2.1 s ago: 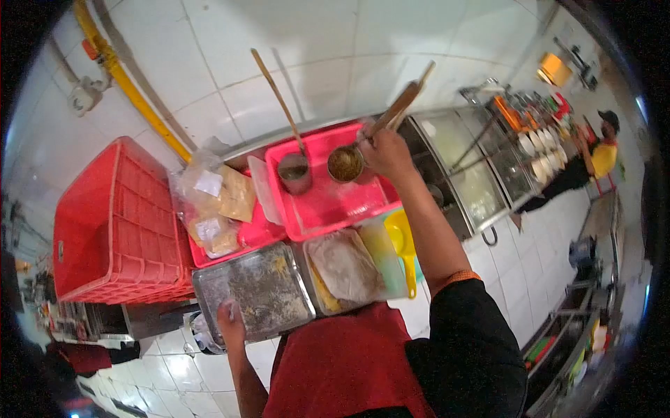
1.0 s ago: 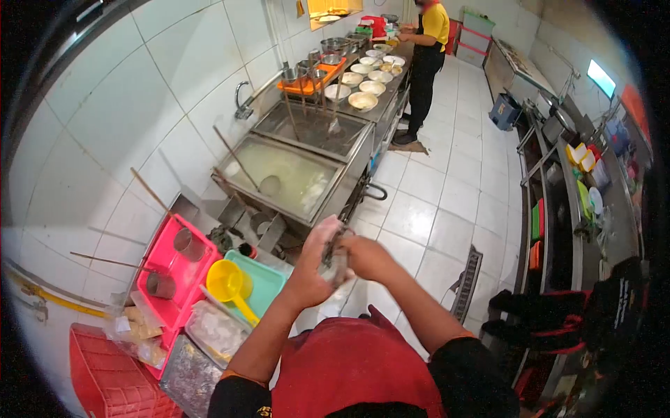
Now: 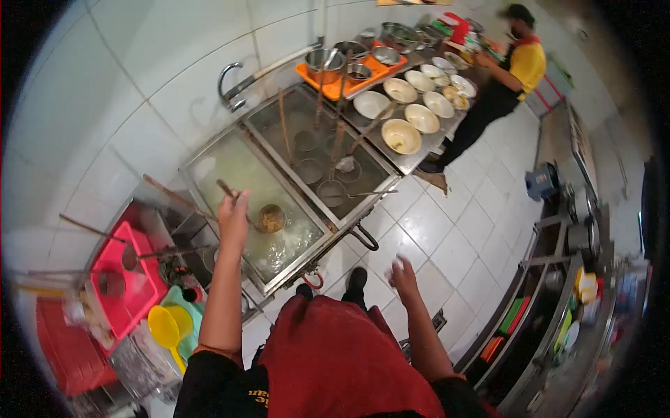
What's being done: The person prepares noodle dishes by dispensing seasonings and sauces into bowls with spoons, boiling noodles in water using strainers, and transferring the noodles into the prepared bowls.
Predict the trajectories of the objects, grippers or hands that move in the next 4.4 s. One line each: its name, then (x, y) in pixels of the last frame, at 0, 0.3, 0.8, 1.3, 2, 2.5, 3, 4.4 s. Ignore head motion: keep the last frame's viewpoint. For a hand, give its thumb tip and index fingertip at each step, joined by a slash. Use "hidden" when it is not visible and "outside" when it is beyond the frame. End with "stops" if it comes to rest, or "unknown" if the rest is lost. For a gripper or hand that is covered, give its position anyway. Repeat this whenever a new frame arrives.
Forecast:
long-handled metal noodle strainer: (271, 218) (283, 208) (288, 206) (280, 215) (262, 231) (271, 227) (291, 225) (405, 150)
thin metal stirring fork: (372, 193) (372, 193) (328, 212) (288, 229) (294, 239) (289, 235) (304, 237) hidden
left hand: (241, 188)/(240, 198) (244, 175)/(241, 197) (258, 189)/(259, 208) (255, 208)/(254, 226) (250, 229)/(244, 244) (251, 228)/(246, 243) (274, 207)/(269, 223) (506, 169)/(504, 171)
right hand: (394, 260)/(395, 254) (362, 183)/(360, 184) (335, 224)/(336, 217) (300, 236)/(302, 234) (288, 235)/(288, 228) (297, 241)/(299, 236) (301, 239)/(304, 235) (491, 277)/(492, 286)

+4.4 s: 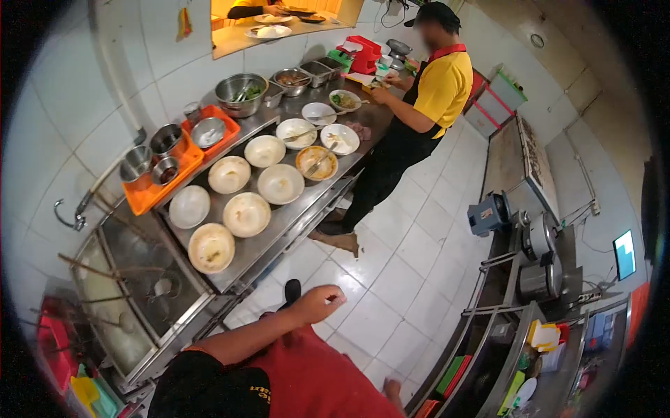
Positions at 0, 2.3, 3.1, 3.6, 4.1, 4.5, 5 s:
left hand: (342, 296)/(342, 297) (308, 231)/(306, 233) (255, 239)/(259, 233) (260, 240)/(261, 242) (321, 261)/(319, 263) (322, 263)/(320, 260) (325, 259)/(323, 259)
right hand: (383, 375)/(387, 381) (411, 191)/(412, 192) (362, 137)/(361, 124) stops

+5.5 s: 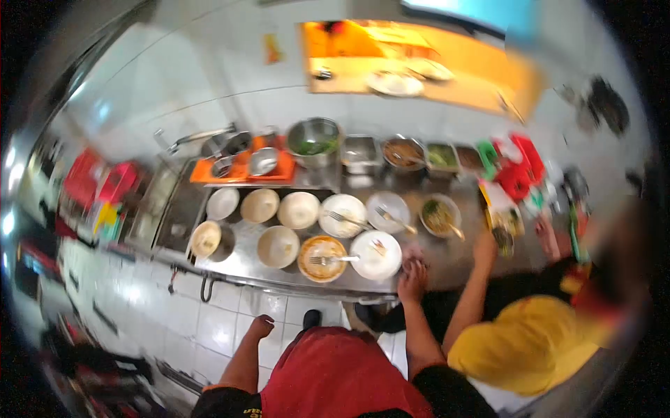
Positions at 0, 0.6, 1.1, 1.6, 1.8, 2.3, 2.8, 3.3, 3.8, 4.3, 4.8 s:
clear plastic packet of brown sauce: (178, 229) (178, 229) (178, 229) (178, 229) (178, 229) (178, 229) (175, 224) (178, 223) (165, 221) (144, 225) (147, 220)
left hand: (272, 323)/(271, 320) (239, 351)/(239, 346) (219, 368)/(219, 365) (218, 360)/(220, 361) (214, 363)/(215, 363) (197, 359)/(200, 361) (171, 342)/(174, 343) (163, 323)/(166, 323) (151, 297)/(152, 297) (138, 230)/(134, 218) (147, 224)/(148, 217)
right hand: (405, 271)/(412, 258) (382, 334)/(389, 327) (342, 346)/(348, 345) (264, 315)/(270, 314) (225, 297)/(231, 296) (160, 235)/(162, 230) (166, 220)/(168, 218) (170, 222)/(173, 221) (156, 219)/(159, 218) (137, 219)/(137, 217) (140, 213)/(142, 212)

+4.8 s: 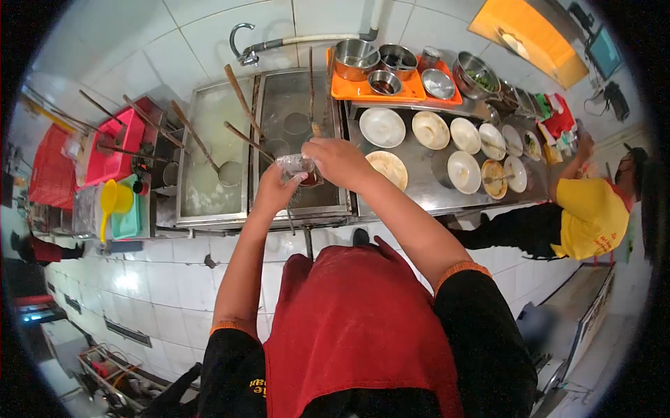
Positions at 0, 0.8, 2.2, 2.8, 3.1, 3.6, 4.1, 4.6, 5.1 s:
clear plastic packet of brown sauce: (298, 168) (301, 185) (523, 113) (514, 138) (505, 137) stops
left hand: (305, 175)/(300, 163) (306, 183)/(304, 173) (531, 100)/(526, 97) (522, 130)/(516, 128) (506, 128)/(501, 127) (521, 170)/(520, 166) (451, 234)/(447, 237) (392, 276)/(386, 280) (407, 255)/(397, 262)
right hand: (314, 156)/(314, 153) (322, 179)/(320, 173) (515, 228)/(513, 227) (554, 222)/(559, 211) (537, 226)/(543, 219) (552, 211)/(558, 202) (522, 224)/(528, 217) (482, 254)/(482, 253) (488, 224)/(486, 224)

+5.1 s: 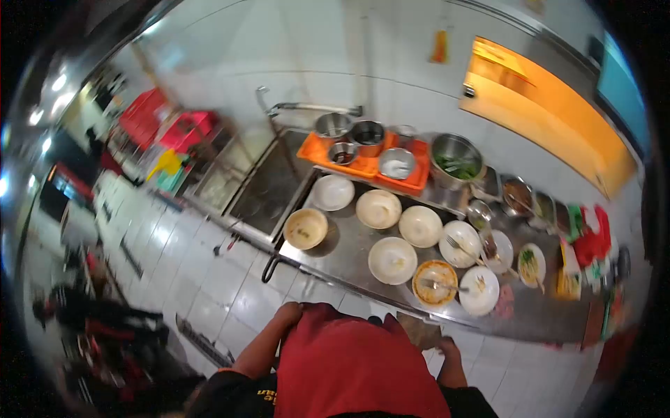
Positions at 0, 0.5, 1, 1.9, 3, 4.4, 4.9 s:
left hand: (303, 306)/(297, 309) (293, 349)/(289, 350) (275, 417)/outside (233, 397)/(233, 396) (146, 342)/(149, 344) (112, 294)/(115, 297) (108, 266)/(110, 269)
right hand: (432, 338)/(433, 338) (427, 334)/(433, 333) (385, 337)/(393, 333) (228, 295)/(229, 283) (179, 263)/(180, 254) (66, 233)/(65, 229) (68, 220)/(68, 217)

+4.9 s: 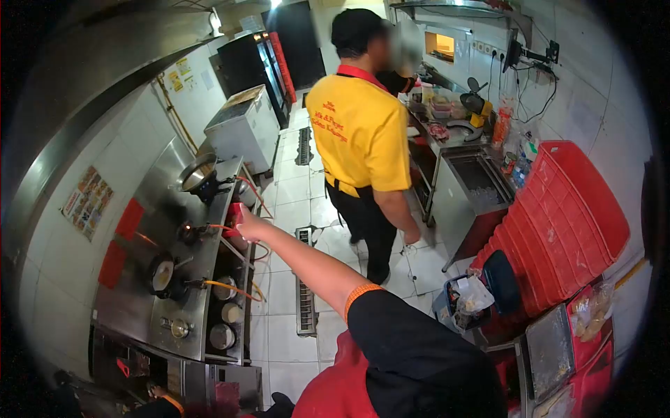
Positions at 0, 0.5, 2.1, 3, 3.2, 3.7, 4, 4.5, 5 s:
left hand: (292, 399)/(293, 402) (298, 397)/(297, 400) outside outside outside outside outside unknown
right hand: (239, 224)/(245, 202) (415, 331)/(411, 324) (372, 299)/(371, 298) (316, 412)/(314, 409) outside outside unknown

